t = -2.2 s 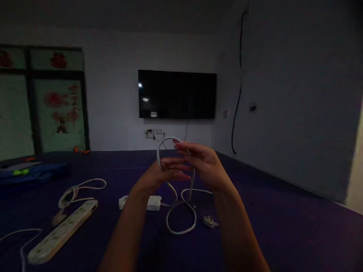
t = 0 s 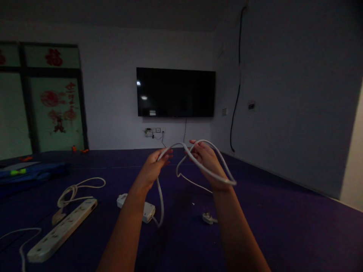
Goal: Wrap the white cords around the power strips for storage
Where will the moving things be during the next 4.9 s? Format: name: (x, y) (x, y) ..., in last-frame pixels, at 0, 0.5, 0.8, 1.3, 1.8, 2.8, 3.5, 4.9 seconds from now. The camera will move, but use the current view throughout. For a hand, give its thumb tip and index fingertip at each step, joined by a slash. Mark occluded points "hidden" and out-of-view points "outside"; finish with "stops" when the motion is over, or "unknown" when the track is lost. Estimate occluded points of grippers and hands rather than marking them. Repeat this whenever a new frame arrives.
white power strip with blue sockets and cord: (144, 210) (131, 204) (130, 204) (143, 211) (126, 203) (123, 203) (126, 203) (141, 210)
left hand: (171, 156)/(172, 149) (193, 170)/(192, 179) (177, 151)/(176, 160) (137, 144)/(137, 151) (154, 145)/(153, 146) (155, 143)/(150, 141) (168, 147)/(168, 149) unknown
right hand: (193, 143)/(191, 143) (206, 139)/(199, 136) (176, 158)/(173, 159) (163, 178)/(167, 186) (162, 160)/(161, 165) (162, 162)/(161, 170) (161, 160)/(163, 170) (180, 181)/(183, 186)

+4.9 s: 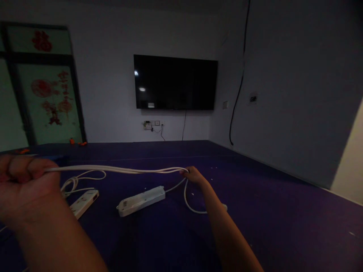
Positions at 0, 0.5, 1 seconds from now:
white power strip with blue sockets and cord: (142, 200) (173, 189) (218, 174)
right hand: (180, 173)/(183, 178) (192, 160)/(190, 172) (253, 151)/(235, 154)

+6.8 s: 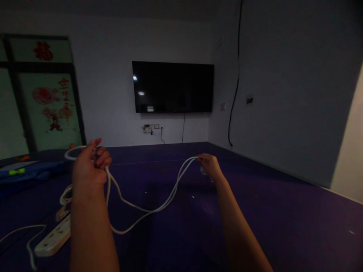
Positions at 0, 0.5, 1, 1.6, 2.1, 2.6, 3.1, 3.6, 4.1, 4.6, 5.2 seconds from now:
white power strip with blue sockets and cord: (205, 169) (181, 179) (177, 206) (183, 169) (204, 166) (195, 172) (192, 181) (193, 176) (183, 175) (184, 184) (167, 188)
left hand: (95, 143)/(99, 141) (143, 137)/(151, 148) (168, 141)/(177, 176) (169, 174)/(168, 172) (143, 141)/(149, 130) (163, 158)/(163, 158) (140, 148)/(144, 141) (136, 159)/(136, 163) (178, 170)/(175, 171) (182, 165)/(178, 165) (164, 148)/(158, 154)
right hand: (197, 159)/(194, 160) (188, 151)/(185, 152) (178, 162)/(175, 162) (205, 140)/(203, 139) (205, 144)/(204, 145) (189, 149)/(188, 150) (187, 153)/(186, 156) (187, 151)/(184, 151) (184, 147)/(178, 148) (179, 152)/(175, 153) (187, 141)/(173, 141)

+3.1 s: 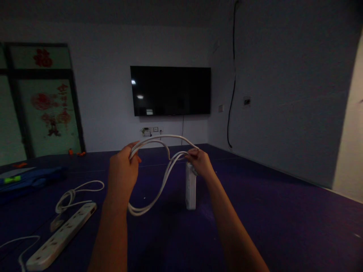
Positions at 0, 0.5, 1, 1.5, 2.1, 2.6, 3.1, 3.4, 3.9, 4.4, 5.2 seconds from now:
white power strip with blue sockets and cord: (191, 186) (191, 180) (181, 180) (182, 190) (165, 194) (138, 195) (146, 193) (147, 195) (139, 202) (162, 206) (149, 208)
left hand: (136, 153)/(141, 146) (133, 165)/(133, 168) (175, 176)/(172, 176) (179, 169)/(175, 170) (160, 152)/(155, 158) (150, 148)/(145, 155) (153, 151)/(149, 157) (160, 154)/(155, 157) (158, 151)/(153, 154) (169, 153)/(167, 159) (165, 173)/(169, 159)
right hand: (185, 157)/(184, 159) (185, 155)/(182, 155) (181, 151)/(176, 152) (176, 156)/(173, 157) (185, 144)/(171, 145) (166, 167)/(158, 168) (166, 173)/(168, 175) (174, 177)/(183, 182) (178, 145)/(180, 155) (193, 148)/(186, 157) (172, 149)/(169, 153)

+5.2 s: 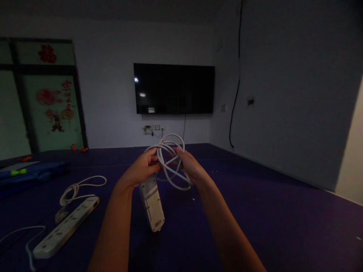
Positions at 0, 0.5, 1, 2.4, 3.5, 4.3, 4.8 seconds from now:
white power strip with blue sockets and cord: (151, 203) (147, 203) (143, 202) (151, 195) (132, 241) (135, 247) (160, 217)
left hand: (168, 170)/(171, 156) (162, 154)/(153, 156) (160, 155)/(150, 155) (133, 142)/(126, 140) (128, 145)/(121, 144) (169, 157)/(161, 145) (176, 202)/(171, 195)
right hand: (174, 147)/(171, 151) (181, 152)/(175, 169) (175, 155)/(174, 159) (177, 152)/(177, 144) (164, 178)/(157, 172) (186, 150)/(184, 153) (211, 153)/(213, 154)

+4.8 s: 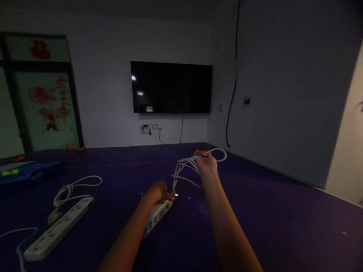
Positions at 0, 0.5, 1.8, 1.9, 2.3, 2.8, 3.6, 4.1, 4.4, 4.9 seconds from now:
white power strip with blue sockets and cord: (155, 216) (129, 222) (83, 226) (88, 222) (126, 196) (116, 205) (113, 206) (118, 204) (120, 203) (113, 199)
left hand: (172, 201)/(167, 194) (170, 193)/(172, 187) (131, 166)/(131, 170) (128, 164)/(128, 166) (125, 162)/(129, 155) (112, 154)/(108, 158) (99, 153)/(100, 154) (106, 150)/(108, 150) (107, 150)/(110, 148) (101, 149)/(103, 148)
right hand: (207, 152)/(208, 153) (209, 148)/(213, 148) (231, 147)/(231, 155) (239, 147)/(234, 156) (246, 145)/(233, 148) (263, 148)/(242, 148) (192, 178)/(191, 178) (180, 194)/(175, 186) (153, 219)/(143, 208) (150, 212)/(151, 214)

